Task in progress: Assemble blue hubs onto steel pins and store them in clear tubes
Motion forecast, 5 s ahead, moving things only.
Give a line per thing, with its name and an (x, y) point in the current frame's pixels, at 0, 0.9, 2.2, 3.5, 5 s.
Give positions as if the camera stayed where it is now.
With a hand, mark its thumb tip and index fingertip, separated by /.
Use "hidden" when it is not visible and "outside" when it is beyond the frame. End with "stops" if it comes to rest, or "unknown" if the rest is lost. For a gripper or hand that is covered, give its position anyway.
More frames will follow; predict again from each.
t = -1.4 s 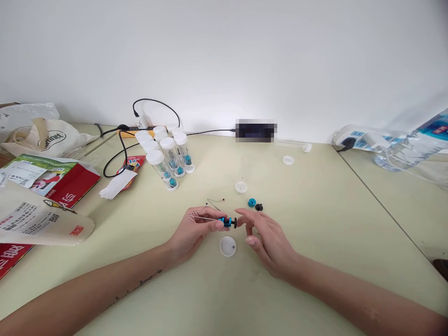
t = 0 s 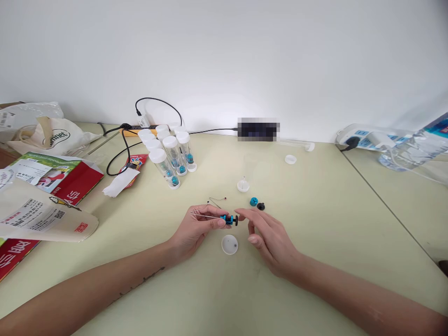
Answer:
right hand: (253, 237)/(235, 216) (243, 233)/(239, 231) (241, 230)/(240, 224) (249, 228)/(237, 213) (253, 228)/(236, 217)

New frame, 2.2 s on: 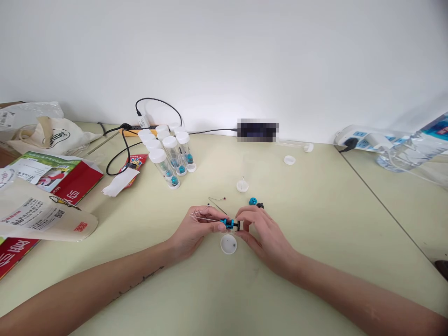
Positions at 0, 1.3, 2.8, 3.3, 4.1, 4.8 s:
left hand: (228, 229)/(227, 221) (224, 221)/(225, 214) stops
right hand: (240, 230)/(239, 224) (248, 228)/(236, 213) (252, 227)/(235, 217) (251, 231)/(233, 213) stops

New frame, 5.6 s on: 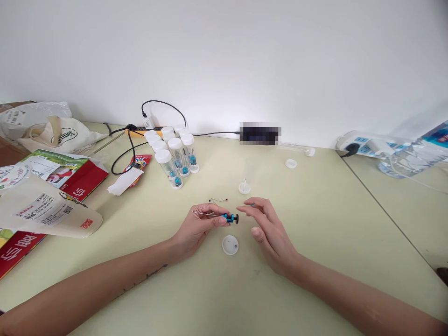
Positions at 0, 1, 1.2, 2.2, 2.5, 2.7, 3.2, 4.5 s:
right hand: (253, 227)/(237, 212) (252, 230)/(235, 217) (251, 230)/(235, 216) (246, 230)/(233, 212) (243, 231)/(233, 213) (244, 231)/(234, 214) (243, 231)/(237, 226) (248, 228)/(237, 223)

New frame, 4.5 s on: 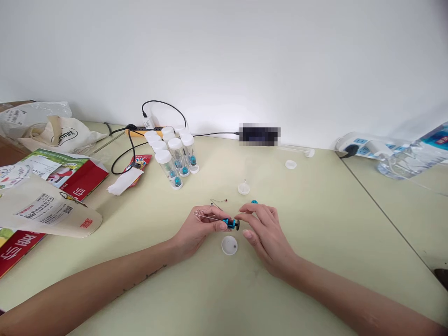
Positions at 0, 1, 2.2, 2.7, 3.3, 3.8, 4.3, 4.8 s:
right hand: (247, 228)/(237, 223) (245, 230)/(238, 216) (252, 237)/(235, 218) (253, 239)/(235, 219) (270, 221)/(240, 215) (240, 229)/(235, 221) (240, 230)/(235, 222) (240, 232)/(237, 229)

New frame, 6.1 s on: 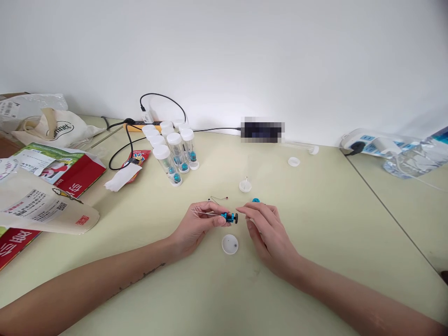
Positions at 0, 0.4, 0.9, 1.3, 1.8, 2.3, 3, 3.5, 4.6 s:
blue hub assembly with steel pins: (229, 217) (229, 217) (229, 219) (229, 219) (233, 231) (233, 233) (225, 222) (232, 230) (254, 161)
left hand: (227, 221)/(227, 214) (228, 221)/(228, 215) (228, 221)/(228, 215) (227, 221)/(228, 214) (231, 236)/(233, 226) (234, 238)/(234, 227) (225, 221)/(237, 220) (232, 223)/(249, 228) (260, 168)/(265, 160)
right hand: (254, 223)/(236, 213) (254, 224)/(235, 214) (253, 225)/(235, 215) (252, 225)/(235, 218) (241, 236)/(237, 233) (239, 240)/(239, 235) (248, 236)/(244, 234) (269, 214)/(254, 223) (309, 146)/(285, 145)

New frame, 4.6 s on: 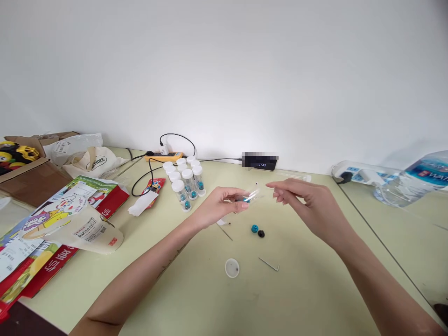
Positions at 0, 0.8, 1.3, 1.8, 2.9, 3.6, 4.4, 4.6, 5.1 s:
blue hub assembly with steel pins: (246, 199) (229, 223) (228, 229) (234, 217) (232, 226) (233, 230) (232, 232) (232, 233) (232, 222)
clear tube with white base: (239, 205) (233, 217) (234, 226) (235, 209) (237, 219) (239, 222) (239, 225) (240, 225) (234, 214)
white tube cap: (288, 190) (288, 190) (288, 190) (288, 189) (264, 199) (264, 205) (262, 208) (263, 208) (241, 192)
left hand: (250, 205)/(254, 197) (250, 218)/(254, 209) (252, 226)/(256, 219) (237, 202)/(238, 196) (247, 209)/(253, 208) (251, 218)/(256, 215) (253, 220)/(258, 217) (253, 220)/(258, 216) (244, 209)/(241, 187)
right hand: (281, 191)/(267, 187) (272, 216)/(253, 213) (267, 231)/(248, 224) (287, 189)/(291, 178) (265, 207)/(258, 197) (266, 214)/(254, 199) (265, 217)/(252, 200) (265, 217)/(252, 200) (267, 197)/(258, 184)

